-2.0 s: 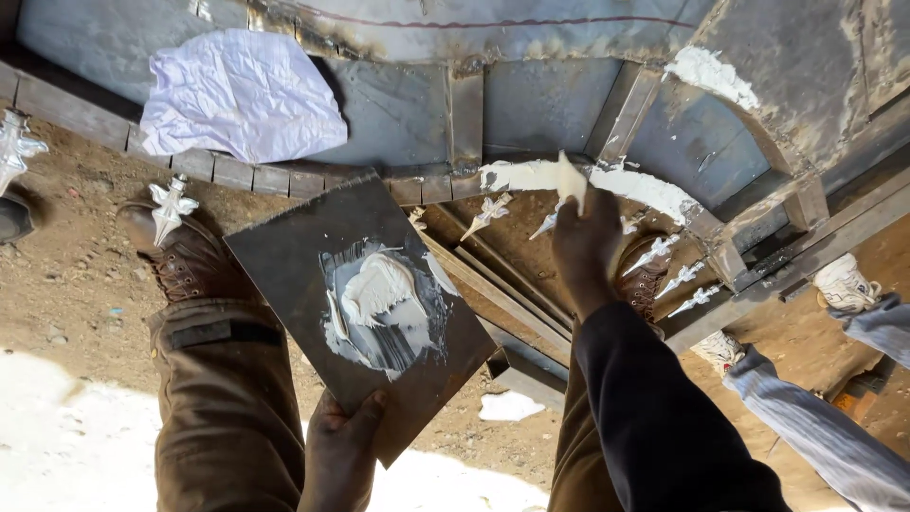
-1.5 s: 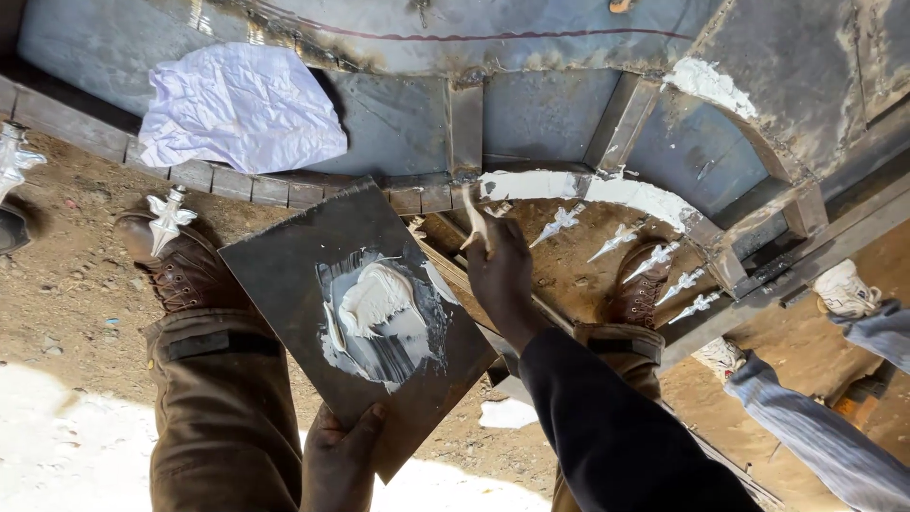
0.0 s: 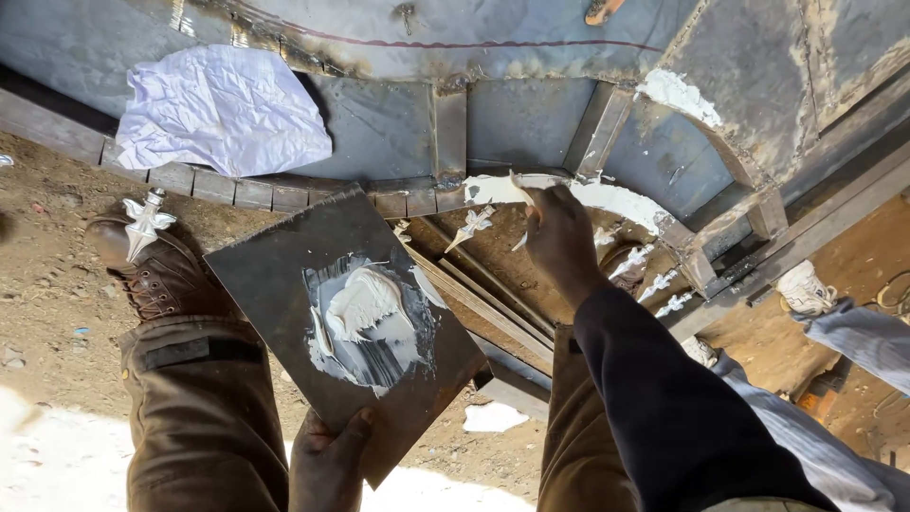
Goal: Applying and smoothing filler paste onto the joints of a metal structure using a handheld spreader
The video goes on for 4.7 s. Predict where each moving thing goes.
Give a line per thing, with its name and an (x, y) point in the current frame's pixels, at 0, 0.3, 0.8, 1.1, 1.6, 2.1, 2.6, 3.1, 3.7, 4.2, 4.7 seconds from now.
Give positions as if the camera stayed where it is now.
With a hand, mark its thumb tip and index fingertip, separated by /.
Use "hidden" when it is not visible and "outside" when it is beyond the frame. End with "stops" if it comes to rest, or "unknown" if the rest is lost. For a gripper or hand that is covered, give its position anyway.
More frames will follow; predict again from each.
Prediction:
white plastic spreader: (532, 189) (578, 196) (566, 222) (552, 205) (528, 197) (567, 196) (501, 198) (545, 192) (535, 182) (549, 186) (473, 212)
right hand: (540, 210)/(536, 196) (578, 216)/(582, 207) (569, 237)/(567, 249) (555, 218)/(554, 220) (518, 212)/(534, 186) (572, 210)/(575, 209) (500, 225)/(505, 202) (562, 212)/(557, 193) (574, 204)/(547, 179) (555, 215)/(550, 184) (485, 246)/(477, 216)

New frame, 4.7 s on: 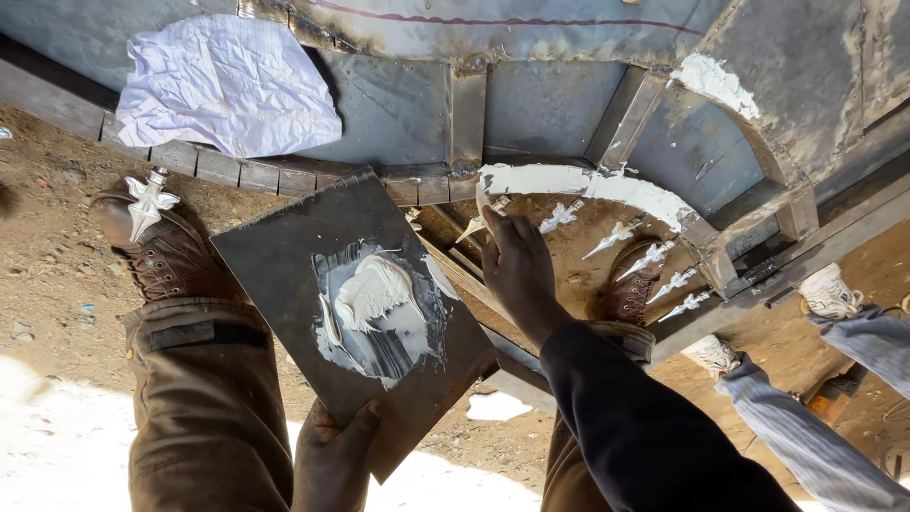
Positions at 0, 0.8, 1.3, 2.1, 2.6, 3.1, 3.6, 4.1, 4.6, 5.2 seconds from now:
dark metal mixing plate with filler: (355, 319) (341, 318) (327, 315) (331, 317) (330, 300) (345, 294) (197, 291) (149, 346) (131, 274) outside
white plastic spreader: (485, 203) (486, 188) (452, 216) (512, 193) (467, 226) (364, 306) (213, 366) (233, 389) outside outside
left hand: (377, 404)/(371, 385) (367, 411)/(365, 388) (357, 407)/(351, 388) (360, 408)/(354, 387) (362, 402)/(360, 381) (364, 401)/(374, 386) (200, 467)/(229, 422) (143, 506)/(158, 444) (149, 351)/(141, 327) outside
right hand: (496, 239)/(489, 208) (497, 218)/(491, 193) (476, 241)/(466, 215) (513, 223)/(517, 192) (483, 242)/(482, 243) (408, 313)/(382, 305) (215, 389)/(208, 366) (222, 405)/(248, 378) outside outside

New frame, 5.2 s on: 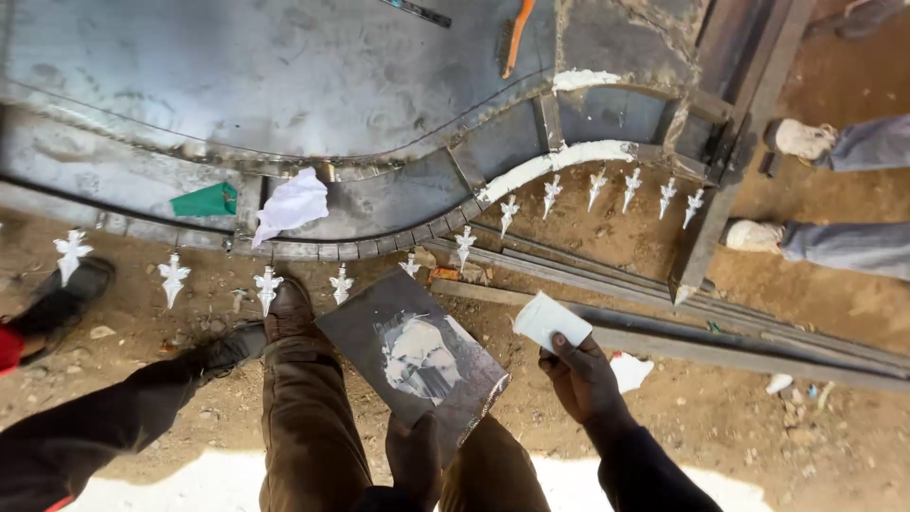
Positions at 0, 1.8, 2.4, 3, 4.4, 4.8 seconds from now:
dark metal mixing plate with filler: (412, 358) (411, 327) (399, 317) stops
white plastic spreader: (552, 324) (495, 212) (466, 213) (508, 206) (492, 217) (449, 220)
left hand: (430, 419)/(423, 409) (422, 384)/(414, 377) (407, 365)/(405, 361) (408, 366)/(406, 358) (407, 373)/(399, 359) (405, 371)/(400, 366)
right hand: (557, 338)/(551, 322) (500, 223)/(497, 212) (471, 233)/(465, 214) (504, 216)/(508, 209) (493, 229)/(497, 223) (453, 241)/(453, 219)

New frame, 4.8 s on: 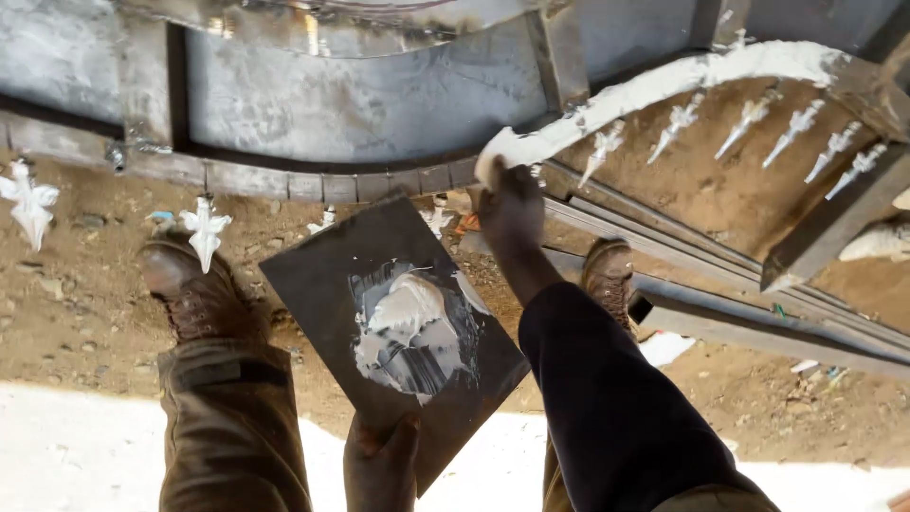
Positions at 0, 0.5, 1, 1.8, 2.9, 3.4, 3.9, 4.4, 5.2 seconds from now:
dark metal mixing plate with filler: (397, 330) (401, 333) (393, 328) (392, 330) (383, 332) (371, 322) (373, 318) (345, 309) (354, 319)
white plastic spreader: (493, 161) (590, 166) (492, 187) (524, 157) (498, 200) (455, 213) (418, 325) (566, 208) (487, 205)
left hand: (410, 428)/(401, 406) (417, 423)/(407, 393) (411, 420)/(396, 386) (411, 423)/(397, 389) (404, 425)/(394, 396) (391, 417)/(390, 399) (394, 413)/(392, 396) (383, 403)/(375, 380) (380, 412)/(372, 386)
right hand: (493, 196)/(499, 162) (594, 180)/(590, 168) (490, 216)/(494, 186) (539, 192)/(527, 160) (508, 212)/(503, 192) (482, 233)/(468, 213) (458, 323)/(429, 318) (559, 237)/(559, 223) (498, 220)/(495, 218)

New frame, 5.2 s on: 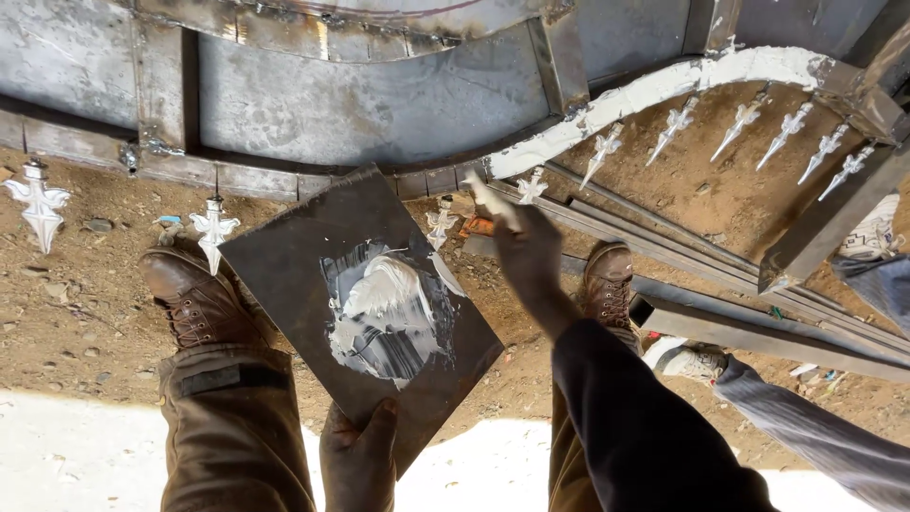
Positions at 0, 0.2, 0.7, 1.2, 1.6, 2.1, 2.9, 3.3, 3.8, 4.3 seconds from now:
dark metal mixing plate with filler: (363, 313) (358, 314) (275, 295) (299, 295) (310, 305) (293, 307) (313, 282) (334, 275) (257, 291) (232, 296)
white plastic spreader: (492, 201) (568, 164) (494, 173) (444, 194) (523, 185) (443, 206) (369, 251) (331, 304) (495, 208) (386, 201)
left hand: (389, 405)/(380, 380) (386, 404)/(376, 377) (329, 393)/(311, 372) (344, 389)/(325, 358) (351, 391)/(329, 356) (332, 396)/(304, 351) (340, 393)/(336, 410) (348, 395)/(343, 403) (301, 398)/(305, 401) (291, 405)/(291, 394)
right hand: (502, 215)/(500, 214) (569, 184)/(566, 198) (498, 199)/(498, 175) (450, 225)/(443, 200) (524, 198)/(524, 186) (459, 223)/(456, 204) (387, 267)/(413, 278) (357, 317)/(340, 294) (497, 224)/(497, 209) (386, 232)/(389, 190)

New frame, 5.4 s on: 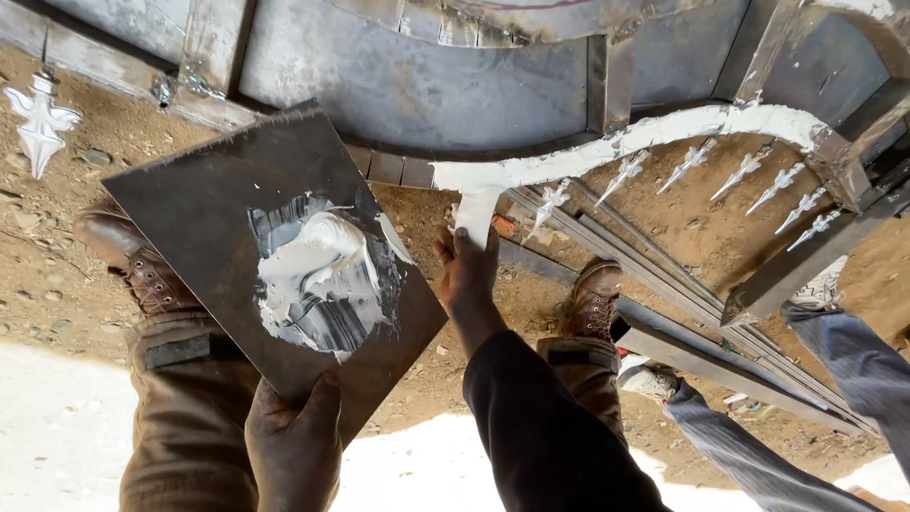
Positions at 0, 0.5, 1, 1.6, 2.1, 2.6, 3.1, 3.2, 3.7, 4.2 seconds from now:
dark metal mixing plate with filler: (284, 266) (219, 256) (229, 257) (157, 269) (175, 264) (203, 269) (202, 271) (202, 271) (186, 281) (203, 273)
white plastic spreader: (476, 213) (415, 195) (539, 216) (434, 201) (445, 197) (461, 189) (419, 198) (476, 186) (414, 161) (563, 210)
left hand: (333, 375)/(324, 358) (289, 373)/(284, 364) (289, 378)/(286, 366) (243, 385)/(232, 370) (250, 381)/(242, 364) (265, 383)/(260, 368) (264, 382)/(259, 366) (262, 382)/(258, 363) (248, 394)/(249, 379) (268, 379)/(256, 361)
right hand: (460, 229)/(475, 217) (391, 209)/(410, 210) (531, 231)/(543, 218) (415, 213)/(440, 189) (448, 213)/(455, 191) (462, 209)/(475, 180) (424, 216)/(428, 206) (477, 208)/(481, 197) (418, 164)/(427, 153) (562, 221)/(561, 217)

